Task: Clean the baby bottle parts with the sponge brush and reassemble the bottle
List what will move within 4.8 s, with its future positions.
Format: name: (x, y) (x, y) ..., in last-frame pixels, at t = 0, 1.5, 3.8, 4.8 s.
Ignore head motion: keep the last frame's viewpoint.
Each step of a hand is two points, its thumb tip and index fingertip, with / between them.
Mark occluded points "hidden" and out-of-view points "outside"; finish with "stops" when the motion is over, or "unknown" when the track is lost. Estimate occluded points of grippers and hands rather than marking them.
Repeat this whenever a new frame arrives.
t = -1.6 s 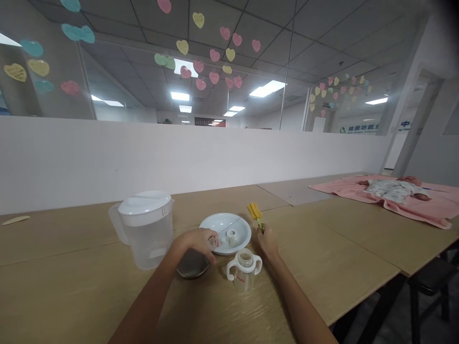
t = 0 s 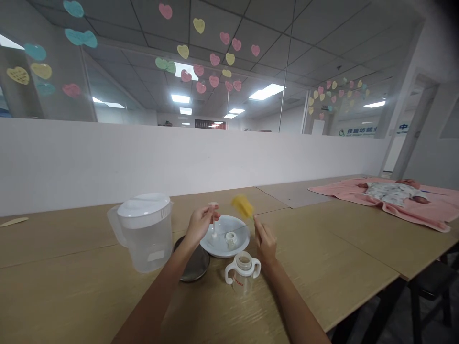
yellow sponge brush with green handle: (247, 210) (241, 209) (239, 217) (240, 229)
clear bottle nipple with straw: (213, 208) (181, 245) stops
left hand: (215, 205)/(219, 209) (222, 243)/(218, 243) (236, 245)/(237, 247) (208, 220)/(210, 217)
right hand: (257, 230)/(250, 220) (253, 228)/(251, 220) (256, 225)/(256, 234) (260, 233)/(258, 242)

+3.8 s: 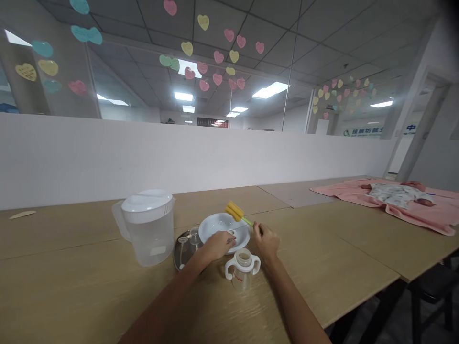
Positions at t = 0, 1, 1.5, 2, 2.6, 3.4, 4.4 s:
yellow sponge brush with green handle: (240, 215) (241, 227) (238, 234) (240, 223) (240, 220) (243, 226) (240, 226)
white bottle collar ring: (232, 235) (232, 235) (231, 236) (230, 237) (226, 235) (204, 211) (184, 256)
left hand: (236, 242)/(237, 244) (209, 216)/(211, 214) (192, 252)/(197, 245) (232, 241)/(235, 239) (228, 234)/(224, 239) (204, 213)/(202, 218) (186, 257)/(187, 253)
right hand: (257, 222)/(257, 232) (260, 231)/(259, 239) (262, 231)/(263, 237) (258, 223)/(263, 231) (262, 222)/(262, 231) (265, 227)/(262, 238) (264, 227)/(262, 239)

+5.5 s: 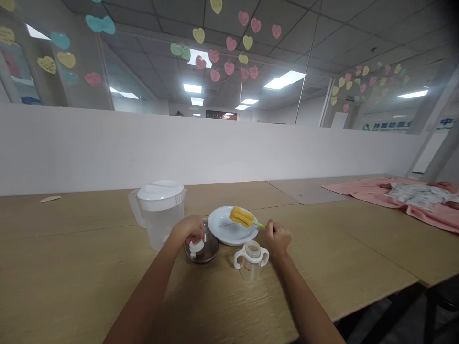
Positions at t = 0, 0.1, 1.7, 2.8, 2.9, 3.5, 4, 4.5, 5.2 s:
yellow sponge brush with green handle: (247, 220) (248, 220) (261, 211) (241, 222) (240, 222) (243, 219) (261, 218) (260, 236) (260, 236)
clear baby bottle with white handles: (251, 260) (251, 260) (264, 264) (215, 213) (215, 213) (215, 214) (221, 211) (244, 260) (239, 260)
thin wire straw brush: (225, 225) (225, 225) (225, 225) (225, 225) (225, 225) (225, 225) (225, 225) (225, 225) (238, 221)
left hand: (200, 241)/(201, 243) (199, 242)/(200, 243) (271, 281)/(274, 251) (225, 219)/(230, 214) (225, 220)/(231, 215) (222, 220)/(227, 212) (230, 207)/(221, 188) (259, 263)/(255, 246) (202, 233)/(202, 234)
right hand: (271, 221)/(268, 232) (271, 221)/(269, 232) (279, 219)/(273, 231) (262, 221)/(264, 233) (259, 221)/(261, 234) (267, 218)/(267, 230) (265, 227)/(265, 231) (256, 232)/(258, 234) (256, 218)/(254, 213)

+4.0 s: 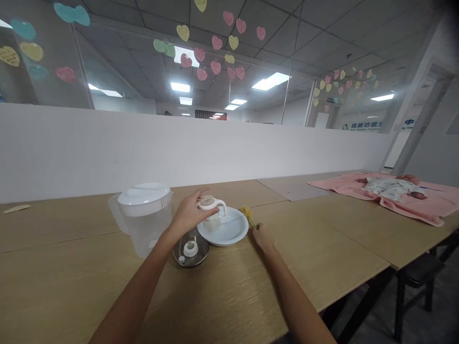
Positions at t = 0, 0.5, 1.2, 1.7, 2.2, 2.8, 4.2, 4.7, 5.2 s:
yellow sponge brush with green handle: (250, 218) (248, 236) stops
clear baby bottle with white handles: (209, 213) (233, 261) (228, 262) stops
clear bottle nipple with straw: (180, 234) (180, 234) hidden hidden (205, 207) (211, 211) (216, 215) (219, 210) (220, 213)
thin wire straw brush: (229, 222) (229, 222) (225, 223) (232, 227) (227, 217) hidden (228, 213) stops
left hand: (217, 208)/(209, 189) (247, 264)/(244, 246) (191, 237)/(190, 238) (195, 234)/(192, 237) (198, 217)/(207, 207) (212, 215)/(215, 213) (219, 216)/(222, 216) (220, 213)/(220, 205) (221, 216)/(222, 203)
right hand: (254, 227)/(255, 230) (246, 232)/(248, 234) (245, 218)/(244, 213) (252, 216)/(250, 214) (238, 207)/(238, 201) unknown

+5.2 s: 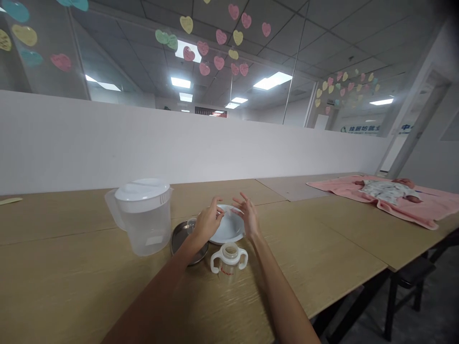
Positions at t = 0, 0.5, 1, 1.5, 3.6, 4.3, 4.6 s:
clear bottle nipple with straw: (221, 211) (232, 207) (231, 207) (234, 207) (223, 200) (218, 191) (227, 201)
thin wire straw brush: (229, 210) hidden hidden hidden (224, 225) stops
left hand: (221, 214)/(223, 201) (229, 210)/(233, 200) (228, 210)/(232, 202) (231, 211)/(235, 204) (218, 203)/(221, 200) (216, 198)/(219, 198) (219, 205)/(226, 205)
right hand: (248, 198)/(239, 195) (238, 201)/(232, 200) (253, 196)/(237, 202) (241, 201)/(238, 204) (266, 201)/(263, 201) unknown

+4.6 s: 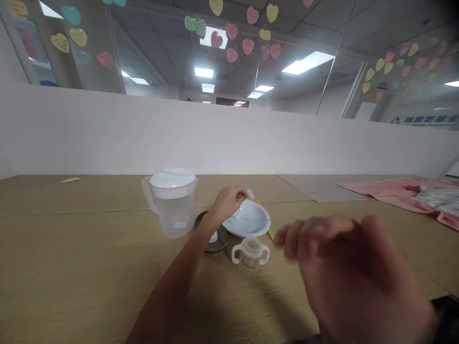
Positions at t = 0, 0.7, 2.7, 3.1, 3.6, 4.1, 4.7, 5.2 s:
white bottle collar ring: (213, 236) hidden hidden (246, 205) (267, 216) (297, 212) (256, 244) (255, 244)
clear bottle nipple with straw: (250, 194) (245, 223) (253, 244) (253, 244) (253, 244) (253, 244) hidden hidden
left hand: (242, 197)/(249, 198) (238, 224)/(244, 229) unknown

